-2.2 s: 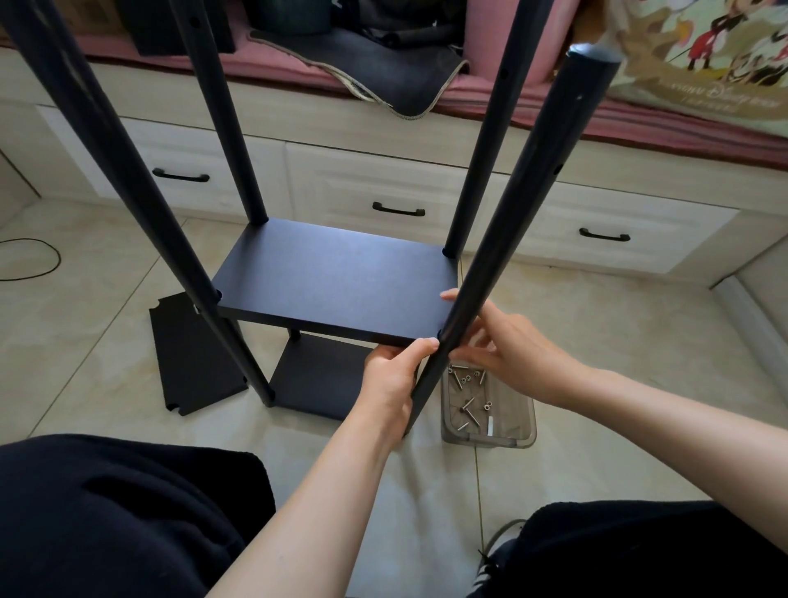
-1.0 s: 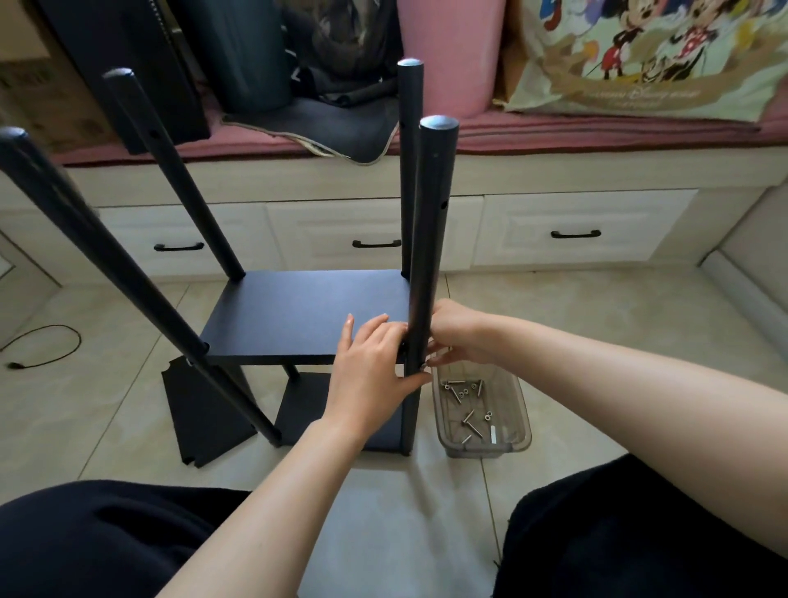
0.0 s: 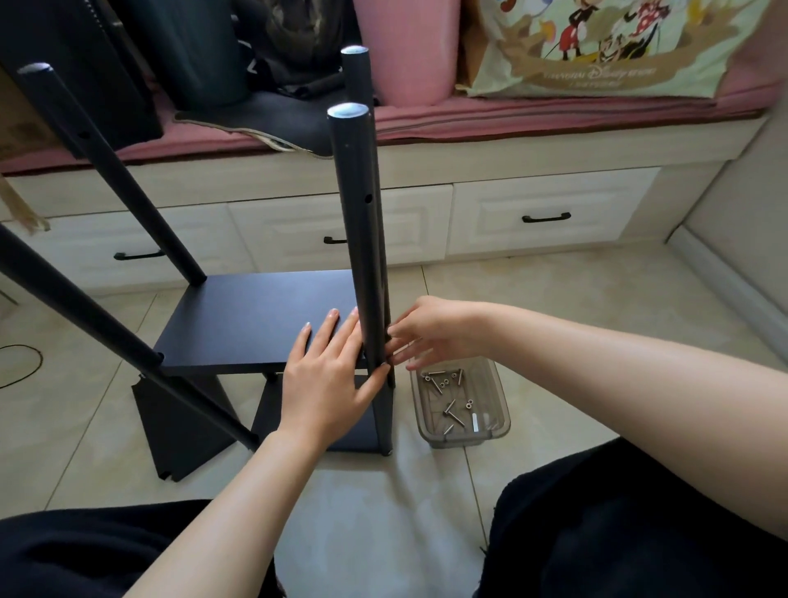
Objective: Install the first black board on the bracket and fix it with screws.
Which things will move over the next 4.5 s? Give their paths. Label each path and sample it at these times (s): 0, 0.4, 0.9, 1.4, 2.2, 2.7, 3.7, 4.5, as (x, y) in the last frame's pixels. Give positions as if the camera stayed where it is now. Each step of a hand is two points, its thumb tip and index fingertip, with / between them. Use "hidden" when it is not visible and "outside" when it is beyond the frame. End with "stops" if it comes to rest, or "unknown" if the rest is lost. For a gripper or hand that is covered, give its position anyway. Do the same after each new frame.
black four-post shelf rack: (265, 321) (268, 317) (291, 311) (309, 308) (298, 309) (279, 313) (129, 313) (99, 310)
small silver nut: hidden hidden hidden hidden (428, 375) (380, 354) (244, 293) (191, 281)
left hand: (382, 361)/(362, 324) (381, 351)/(360, 319) (378, 348)/(363, 314) (381, 345)/(364, 312) (385, 345)/(368, 311) (392, 343)/(376, 303) (173, 298)/(184, 276) (99, 310)/(100, 282)
right hand: (390, 332)/(386, 342) (469, 342)/(463, 348) (458, 396)/(454, 404) (450, 379)/(444, 385) (427, 363)/(425, 361) (382, 348)/(375, 358) (244, 291)/(243, 299) (196, 284)/(193, 286)

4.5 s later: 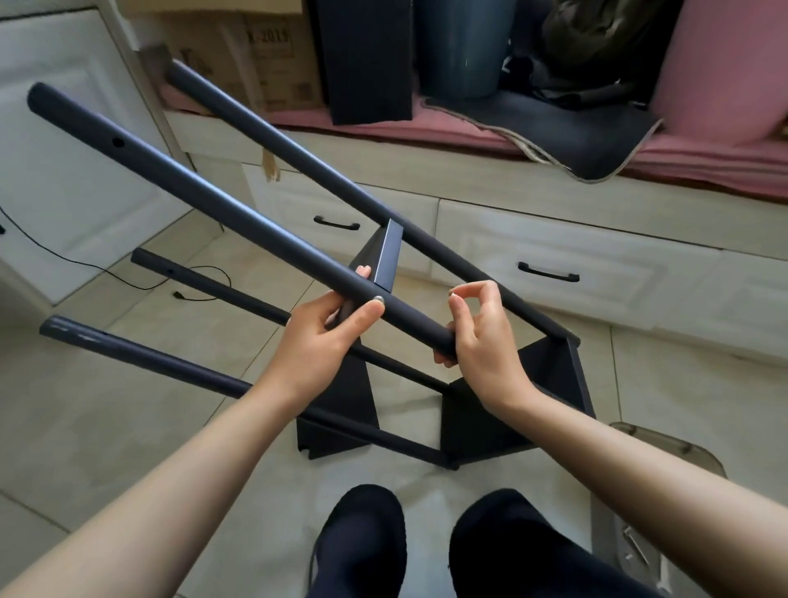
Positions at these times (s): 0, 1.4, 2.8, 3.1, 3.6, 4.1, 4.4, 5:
black four-post shelf rack: (363, 296) (373, 374) (376, 380) (375, 378) stops
small silver nut: (451, 292) (441, 346) (391, 378) hidden hidden hidden hidden hidden
left hand: (378, 303)/(376, 268) (372, 392)/(368, 400) (370, 413)/(379, 356) (368, 412)/(377, 360) (368, 413)/(372, 369) stops
right hand: (453, 297)/(452, 299) (442, 345)/(445, 344) (392, 383)/(384, 379) (370, 391)/(368, 395) (371, 396)/(371, 401) (366, 397)/(376, 406) stops

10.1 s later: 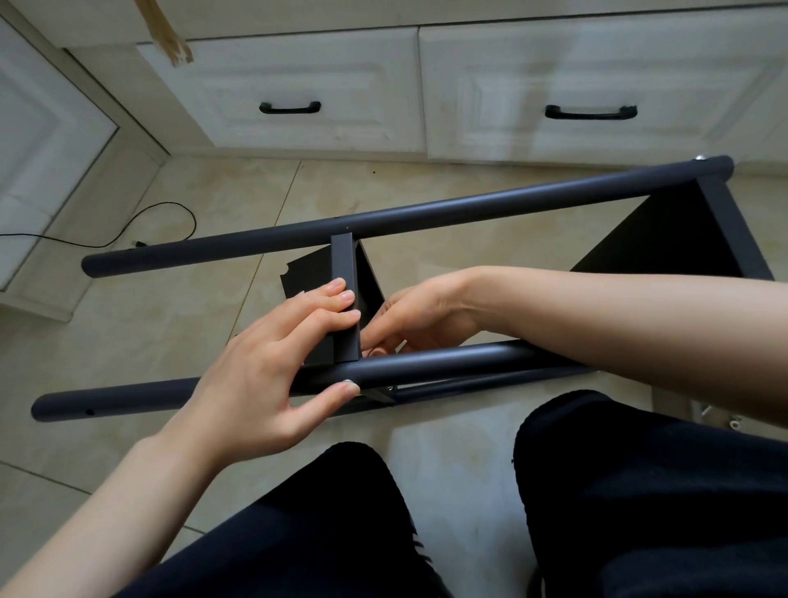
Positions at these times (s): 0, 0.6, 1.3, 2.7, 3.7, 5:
black four-post shelf rack: (353, 323) (353, 323) (353, 324) (354, 351) (346, 323) (557, 197)
left hand: (357, 380)/(357, 316) (356, 379)/(356, 318) (357, 379)/(354, 317) (334, 404)/(331, 396) (257, 324)/(242, 314) (548, 72)/outside
right hand: (356, 352)/(369, 362) (357, 352)/(368, 358) (356, 348)/(347, 354) (385, 358)/(409, 375) (416, 325)/(416, 333) outside

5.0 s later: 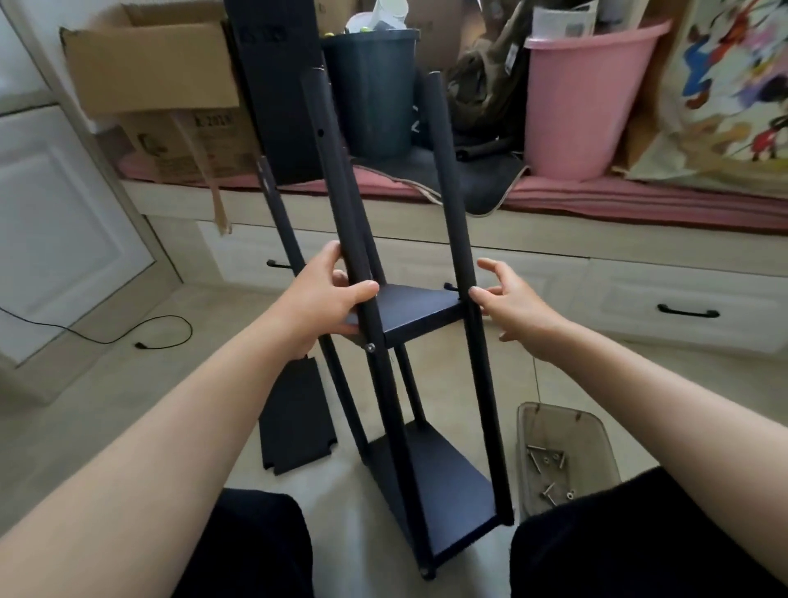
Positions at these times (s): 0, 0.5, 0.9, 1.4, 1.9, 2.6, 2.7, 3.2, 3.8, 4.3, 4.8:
black four-post shelf rack: (394, 314) (427, 309) (422, 323) (416, 338) (419, 337) (414, 336) (411, 335) (419, 335) (429, 339) (435, 337) (436, 337)
left hand: (375, 282)/(367, 255) (384, 307)/(388, 268) (361, 341)/(363, 316) (350, 361)/(342, 371) (435, 416)/(440, 358) (454, 423)/(443, 352) (457, 419)/(440, 351) (474, 411)/(455, 360) (485, 407)/(461, 369) stops
right hand: (469, 284)/(478, 258) (480, 300)/(484, 289) (474, 337)/(474, 321) (464, 359)/(463, 343) (464, 340)/(467, 338) (468, 352)/(456, 333) (462, 350)/(449, 326) (508, 355)/(501, 324) (561, 496)/(559, 498) (552, 498)/(549, 489) (555, 499)/(547, 493)

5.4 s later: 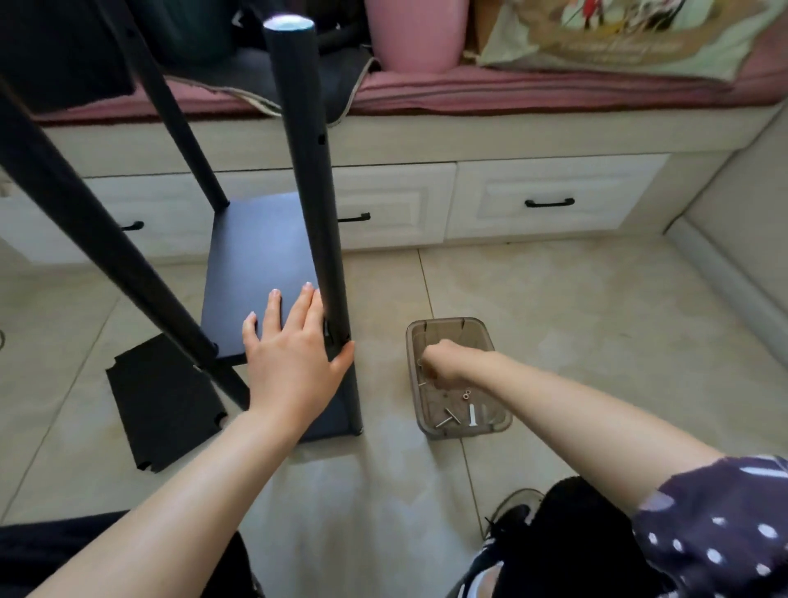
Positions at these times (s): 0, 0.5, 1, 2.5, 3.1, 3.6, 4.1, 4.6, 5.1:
silver screw: hidden (385, 350) (362, 343) (353, 339) stops
left hand: (350, 336)/(320, 293) (326, 344)/(316, 302) (317, 341)/(323, 355) (323, 330)/(332, 326) stops
right hand: (446, 375)/(439, 378) (406, 356)/(390, 354) (360, 362)/(360, 347) (350, 350)/(354, 343) (353, 350)/(353, 343) (350, 342)/(353, 340) (349, 344)/(353, 343) (352, 346)/(351, 342) (355, 346)/(359, 345)

